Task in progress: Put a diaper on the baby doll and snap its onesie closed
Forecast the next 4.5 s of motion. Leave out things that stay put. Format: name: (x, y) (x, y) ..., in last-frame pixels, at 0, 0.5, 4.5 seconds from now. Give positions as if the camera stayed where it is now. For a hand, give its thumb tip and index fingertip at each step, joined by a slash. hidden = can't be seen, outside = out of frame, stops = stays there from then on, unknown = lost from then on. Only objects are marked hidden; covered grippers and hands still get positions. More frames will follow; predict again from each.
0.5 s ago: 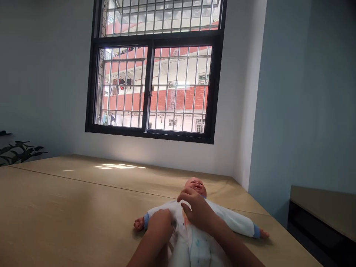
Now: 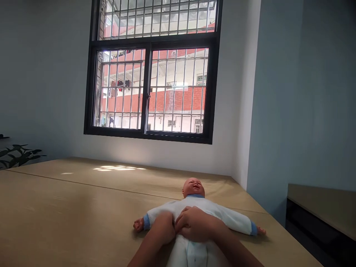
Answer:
white patterned diaper: (194, 248) (196, 248) (203, 254)
left hand: (174, 231)/(173, 227) (172, 229)/(169, 231) (178, 217)/(177, 215)
right hand: (184, 231)/(173, 240) (188, 227)/(177, 237) (187, 225)/(191, 233)

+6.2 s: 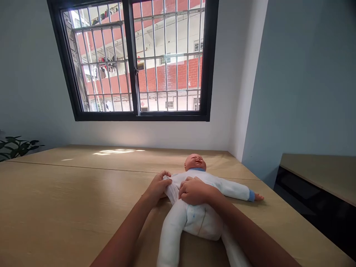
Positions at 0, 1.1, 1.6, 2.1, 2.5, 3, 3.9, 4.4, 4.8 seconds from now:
white patterned diaper: (200, 214) (200, 213) (201, 215) (201, 213) (201, 210) (208, 215) (206, 213) (201, 209) (208, 214)
left hand: (174, 182)/(171, 178) (194, 195)/(192, 178) (194, 197)/(191, 177) (195, 195)/(193, 180) (193, 193)/(196, 193) (198, 199)/(212, 197) (198, 195)/(193, 192) (195, 199)/(188, 195) (201, 202)/(202, 193)

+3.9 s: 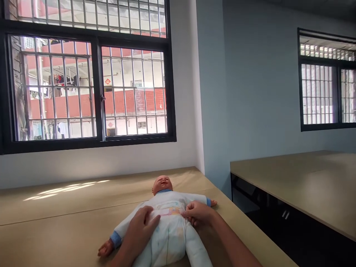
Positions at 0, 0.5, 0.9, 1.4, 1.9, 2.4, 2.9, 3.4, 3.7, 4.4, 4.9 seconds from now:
white patterned diaper: (169, 234) (166, 231) (169, 233) (174, 234) (172, 236) (174, 244) (170, 244) (169, 242) (167, 232) (166, 236) (166, 237)
left hand: (160, 216)/(157, 215) (159, 222)/(153, 220) (161, 223)/(163, 214) (176, 226)/(183, 218) (179, 218)/(183, 222) (184, 221)/(184, 228) (180, 222)/(182, 212) (181, 221)/(181, 205) (157, 206)/(153, 213) (163, 213)/(155, 219) (163, 213)/(155, 220)

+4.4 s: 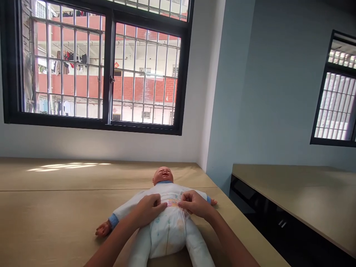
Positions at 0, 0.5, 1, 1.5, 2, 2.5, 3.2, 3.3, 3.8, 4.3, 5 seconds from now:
left hand: (166, 203)/(157, 208) (166, 203)/(157, 208) (166, 203)/(158, 209) (167, 201)/(158, 208) (175, 260)/(192, 212) (173, 243)/(174, 201) (163, 207)/(153, 211) (162, 209)/(150, 212) (159, 207)/(148, 212) (170, 204)/(160, 212) (166, 201)/(158, 208)
right hand: (178, 204)/(185, 206) (179, 216)/(188, 213) (177, 217)/(186, 215) (177, 215)/(187, 214) (180, 214)/(188, 213) (176, 210)/(186, 213) (176, 208)/(185, 212) (176, 207)/(185, 211) (176, 207)/(185, 211) (172, 207)/(182, 212) (171, 205)/(182, 211)

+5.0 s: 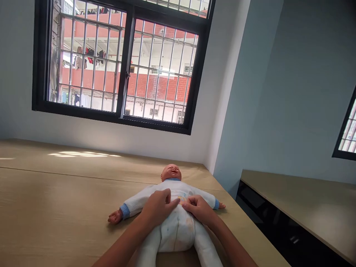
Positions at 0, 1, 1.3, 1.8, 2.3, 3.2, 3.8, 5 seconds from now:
left hand: (177, 198)/(169, 204) (171, 201)/(173, 204) (171, 201)/(173, 203) (171, 201)/(173, 202) (171, 201)/(173, 202) (172, 207)/(175, 202) (172, 205)/(174, 203) (173, 203)/(171, 199)

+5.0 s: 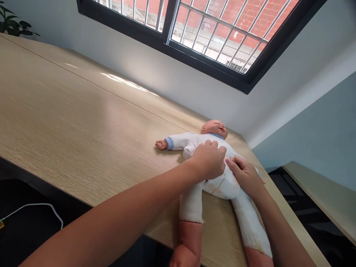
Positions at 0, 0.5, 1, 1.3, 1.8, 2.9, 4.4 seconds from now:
white patterned diaper: (221, 175) (219, 174) (214, 173) (213, 175) (215, 173) (218, 171) (214, 173)
left hand: (223, 160)/(219, 155) (205, 144)/(201, 141) (194, 142)/(190, 142) (196, 143)/(191, 148) (197, 142)/(191, 149) (188, 148)/(182, 150) (179, 144)/(177, 146)
right hand: (228, 161)/(234, 171) (237, 160)/(238, 160) (235, 160)/(234, 166) (237, 164)/(236, 167) (240, 160)/(239, 168) (240, 164)/(243, 171) (206, 152)/(198, 145)

